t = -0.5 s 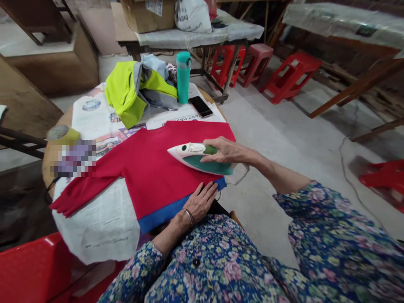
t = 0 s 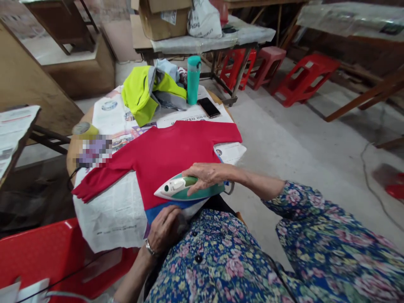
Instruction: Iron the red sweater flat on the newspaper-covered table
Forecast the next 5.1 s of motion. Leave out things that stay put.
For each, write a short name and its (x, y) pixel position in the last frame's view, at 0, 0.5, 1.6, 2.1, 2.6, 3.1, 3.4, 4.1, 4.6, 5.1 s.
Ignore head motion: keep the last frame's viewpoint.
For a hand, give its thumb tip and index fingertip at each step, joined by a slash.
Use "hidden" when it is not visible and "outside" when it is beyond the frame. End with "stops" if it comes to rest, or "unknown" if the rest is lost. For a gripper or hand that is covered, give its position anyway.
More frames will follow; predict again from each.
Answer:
white and teal iron: (188, 188) (188, 199) (208, 136) (241, 143) (220, 139) (247, 139) (216, 153) (182, 194) (178, 213) (228, 172)
left hand: (173, 216)/(182, 210) (166, 180)/(168, 176) (210, 201)/(217, 185) (209, 199)/(213, 178) (208, 202)/(214, 181) (209, 199)/(214, 181) (208, 200)/(210, 187) (161, 185)/(163, 188) (167, 181)/(163, 182) (189, 167)/(192, 153)
right hand: (188, 195)/(189, 187) (193, 211)/(188, 204) (200, 130)/(208, 130) (235, 132)/(243, 135) (216, 131)/(220, 132) (239, 132)/(247, 133) (215, 154)/(222, 150) (185, 214)/(181, 203) (183, 232)/(177, 222) (225, 179)/(222, 173)

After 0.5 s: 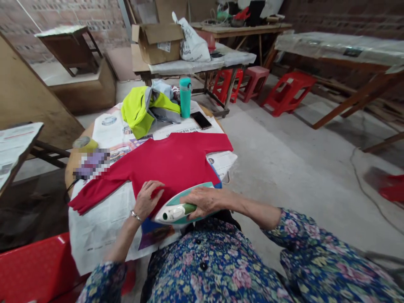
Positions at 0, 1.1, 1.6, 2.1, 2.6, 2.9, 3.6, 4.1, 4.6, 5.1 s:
white and teal iron: (183, 208) (201, 147) (232, 152) (213, 150) (236, 149) (209, 163) (177, 203) (174, 223) (220, 180) (180, 143)
left hand: (162, 190)/(164, 187) (206, 210)/(213, 194) (206, 208)/(208, 187) (204, 211)/(209, 190) (205, 209)/(210, 190) (204, 209)/(206, 196) (157, 195)/(159, 198) (163, 192)/(160, 193) (185, 176)/(188, 163) (191, 175)/(192, 163)
right hand: (188, 220)/(184, 213) (194, 142)/(201, 142) (226, 143)/(232, 145) (208, 142)/(212, 143) (229, 142)/(236, 143) (208, 164)/(214, 159) (180, 223)/(177, 213) (178, 242)/(173, 232) (218, 187)/(215, 182) (179, 149)/(182, 141)

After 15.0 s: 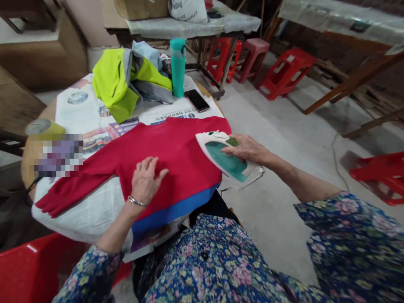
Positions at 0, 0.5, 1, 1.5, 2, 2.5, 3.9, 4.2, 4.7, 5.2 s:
white and teal iron: (226, 156) (213, 146) (207, 142) (204, 150) (187, 182) (176, 186) (210, 143) (197, 141) (202, 169) (211, 178)
left hand: (163, 169)/(157, 158) (113, 143)/(106, 145) (105, 146)/(101, 146) (102, 171)/(100, 167) (141, 201)/(139, 201) (145, 146)/(146, 144) (185, 170)/(186, 154) (188, 192)/(193, 175) (154, 206)/(149, 189) (151, 214)/(142, 200)
right hand: (218, 152)/(222, 149) (205, 142)/(210, 140) (198, 138)/(201, 135) (198, 151)/(202, 144) (184, 186)/(188, 178) (176, 197)/(169, 184) (199, 142)/(211, 138) (188, 136)/(194, 134) (195, 169)/(195, 161) (205, 175)/(205, 170)

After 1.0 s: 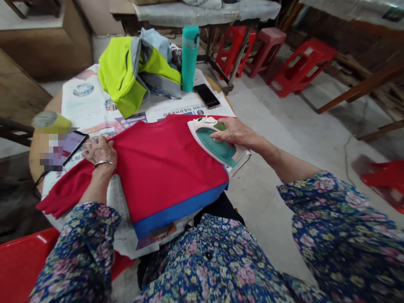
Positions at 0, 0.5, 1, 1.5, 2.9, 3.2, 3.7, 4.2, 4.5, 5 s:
white and teal iron: (217, 141) (214, 150) (195, 183) (183, 186) (221, 143) (206, 140) (211, 169) (219, 179) (222, 145) (164, 136)
left hand: (111, 141)/(108, 141) (108, 167)/(107, 162) (147, 199)/(145, 198) (152, 143)/(152, 141) (191, 169)/(193, 152) (193, 191)/(199, 175) (160, 204)/(155, 187) (156, 211)/(149, 198) (156, 212)/(150, 199) (154, 214)/(149, 199)
right hand: (207, 137)/(210, 134) (207, 150)/(212, 144) (192, 186)/(196, 179) (183, 197)/(176, 184) (209, 141)/(222, 137) (197, 135)/(204, 132) (203, 169)/(204, 160) (213, 176)/(213, 170) (213, 141)/(220, 138) (158, 136)/(162, 130)

